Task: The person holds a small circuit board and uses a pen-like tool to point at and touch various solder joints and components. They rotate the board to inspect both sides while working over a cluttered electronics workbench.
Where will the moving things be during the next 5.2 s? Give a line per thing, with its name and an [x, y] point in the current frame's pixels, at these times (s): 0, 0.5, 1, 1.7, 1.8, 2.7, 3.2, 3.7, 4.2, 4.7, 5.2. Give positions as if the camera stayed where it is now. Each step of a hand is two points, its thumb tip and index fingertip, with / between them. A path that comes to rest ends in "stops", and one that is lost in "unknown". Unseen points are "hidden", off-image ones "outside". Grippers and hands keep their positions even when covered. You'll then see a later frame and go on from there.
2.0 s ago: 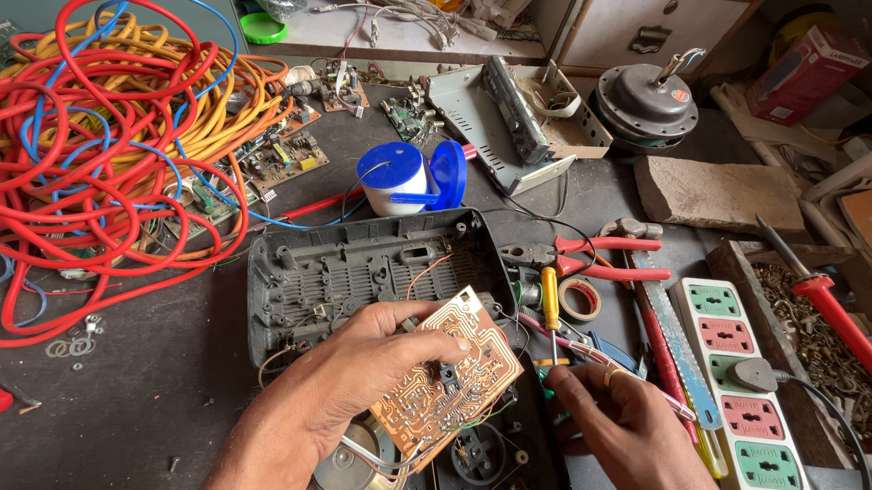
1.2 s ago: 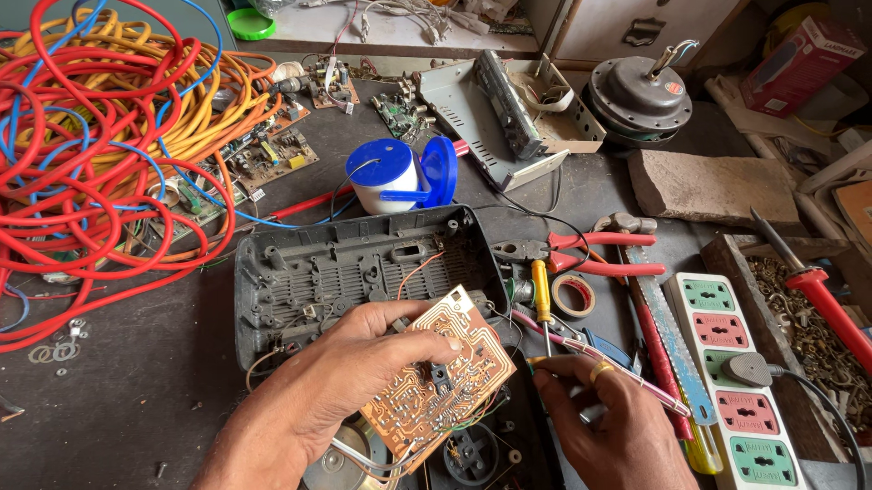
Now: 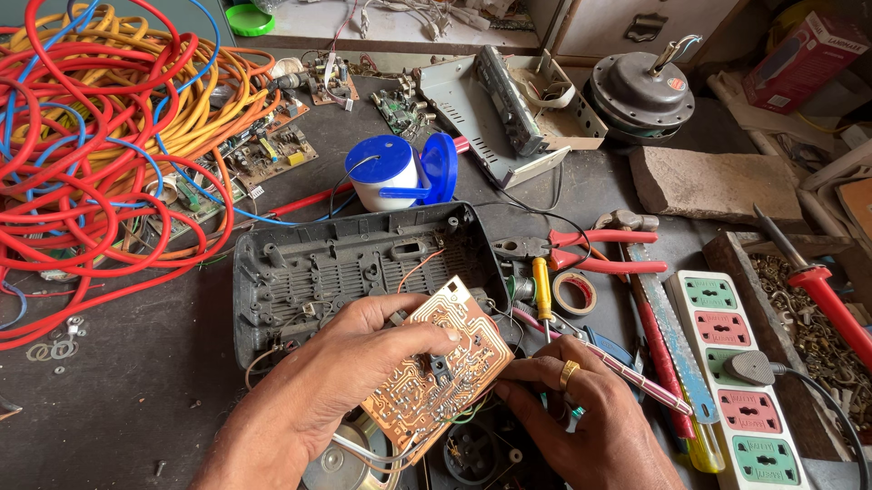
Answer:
left hand: [453, 331]/[446, 312] [447, 337]/[434, 315] [450, 333]/[462, 329] [449, 331]/[448, 322] [448, 331]/[445, 324] [457, 342]/[473, 328] [458, 334]/[452, 316] [446, 341]/[430, 318] [457, 336]/[442, 313] [456, 358]/[465, 331] [452, 355]/[463, 335]
right hand: [509, 404]/[501, 373] [526, 387]/[519, 349] [521, 394]/[515, 358] [524, 428]/[510, 400] [526, 433]/[509, 402] [472, 444]/[471, 401] [491, 437]/[492, 415] [558, 374]/[574, 390] [595, 339]/[590, 356] [543, 366]/[531, 345] [525, 378]/[519, 343]

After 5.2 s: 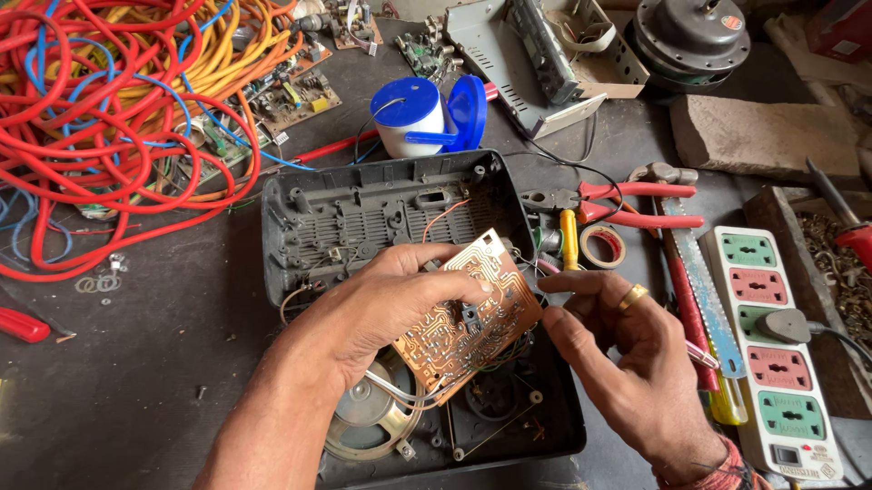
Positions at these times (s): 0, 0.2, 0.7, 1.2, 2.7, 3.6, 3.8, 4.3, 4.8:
pink toothbrush: [627, 312] [627, 312] [627, 312] [623, 308] [566, 354] [541, 347] [541, 360] [517, 358] [517, 355]
left hand: [480, 289]/[489, 274] [483, 290]/[493, 276] [477, 288]/[489, 273] [481, 284]/[493, 274] [482, 289]/[485, 271] [488, 293]/[508, 274] [487, 294]/[497, 270] [492, 289]/[497, 259] [485, 293]/[504, 268]
right hand: [553, 319]/[548, 285] [539, 319]/[537, 290] [561, 311]/[554, 289] [608, 315]/[623, 290] [574, 380]/[565, 351] [555, 374]/[545, 347] [546, 379]/[531, 352] [527, 389]/[517, 354] [525, 383]/[512, 347]

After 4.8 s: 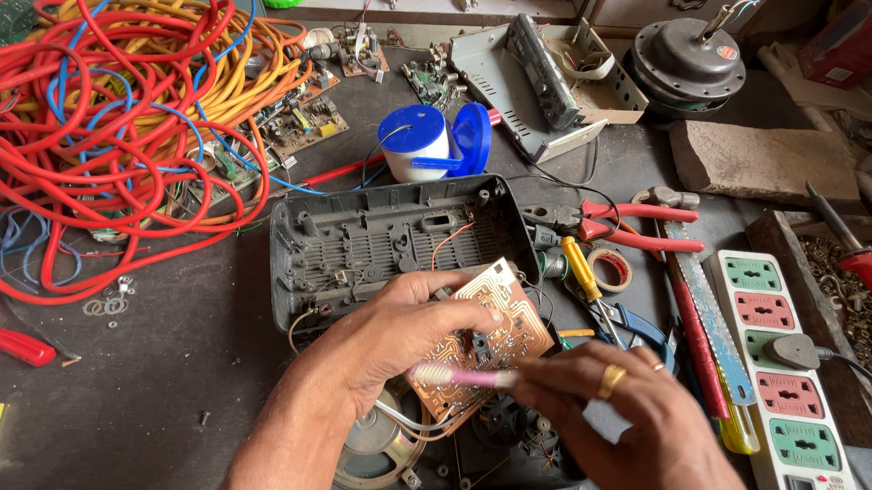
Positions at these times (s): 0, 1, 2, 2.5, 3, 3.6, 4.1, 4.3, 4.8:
pink toothbrush: [525, 380] [651, 317] [643, 348] stops
left hand: [493, 318]/[510, 292] [495, 309]/[499, 296] [493, 318]/[512, 302] [494, 316]/[514, 299] [495, 314]/[511, 302] [497, 315]/[517, 300] [494, 314]/[503, 291] [488, 309]/[480, 289] [498, 304]/[498, 289]
right hand: [533, 409]/[519, 372] [657, 337]/[661, 321] [545, 338]/[530, 331] [545, 339]/[530, 332] [540, 336]/[537, 331] [542, 336]/[539, 333] [471, 375]/[498, 344] [475, 371]/[498, 344] [473, 367]/[499, 350]

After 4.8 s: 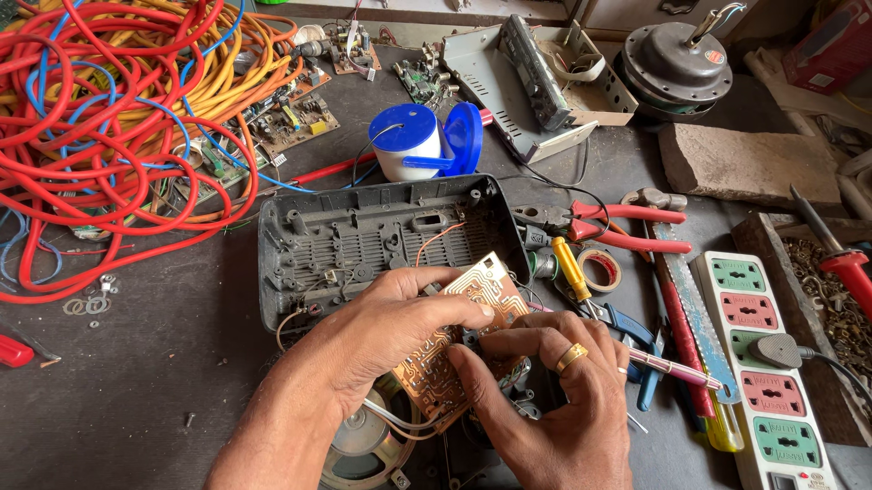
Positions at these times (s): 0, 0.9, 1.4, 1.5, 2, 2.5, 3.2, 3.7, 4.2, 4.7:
left hand: [484, 304]/[486, 290] [491, 309]/[497, 295] [488, 311]/[495, 296] [488, 311]/[495, 296] [486, 308]/[489, 293] [488, 309]/[492, 295] [480, 309]/[475, 286] [484, 315]/[506, 296] [481, 311]/[466, 285] [484, 321]/[507, 303]
right hand: [461, 368]/[486, 350] [462, 356]/[489, 352] [460, 358]/[486, 353] [460, 359]/[486, 356] [460, 357]/[487, 354] [460, 356]/[487, 352] [525, 338]/[536, 329] [617, 357]/[625, 344] [578, 343]/[573, 312] [536, 349]/[541, 332]

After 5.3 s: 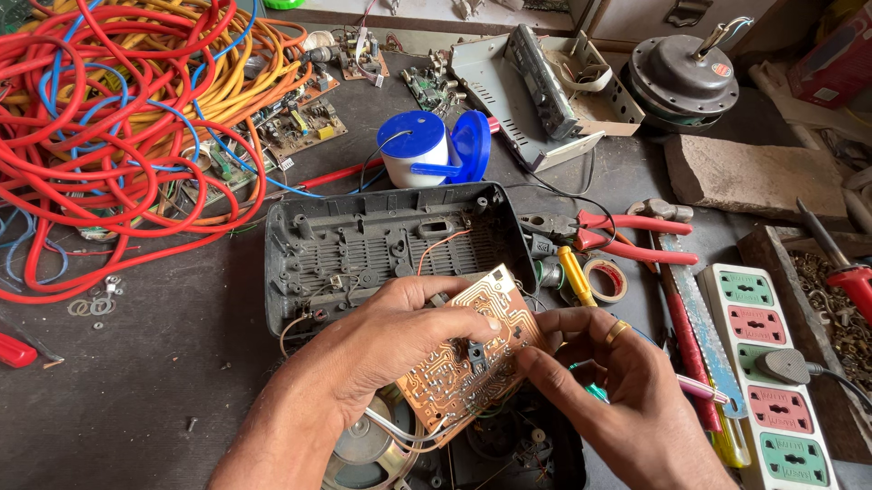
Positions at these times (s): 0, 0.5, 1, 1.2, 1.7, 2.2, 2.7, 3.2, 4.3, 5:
right hand: [529, 360]/[538, 330] [539, 347]/[534, 341] [549, 354]/[534, 333] [546, 340]/[541, 296] [477, 387]/[492, 355] [475, 383]/[492, 361] [477, 383]/[495, 364] [476, 371]/[498, 361] [476, 374]/[497, 364] [470, 367]/[488, 364]

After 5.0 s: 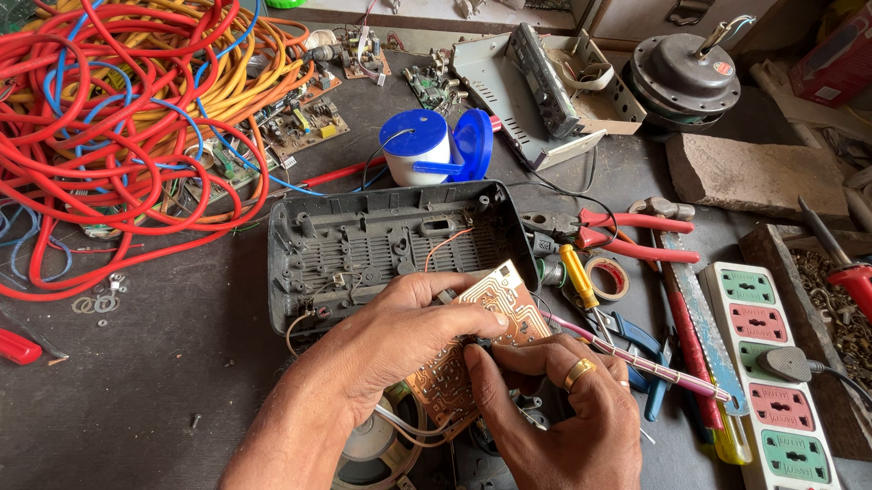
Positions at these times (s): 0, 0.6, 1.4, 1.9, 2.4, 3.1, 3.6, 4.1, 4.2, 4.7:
right hand: [471, 363]/[489, 360] [475, 369]/[496, 363] [475, 375]/[497, 361] [524, 339]/[537, 321] [494, 351]/[535, 313] [494, 351]/[534, 300] stops

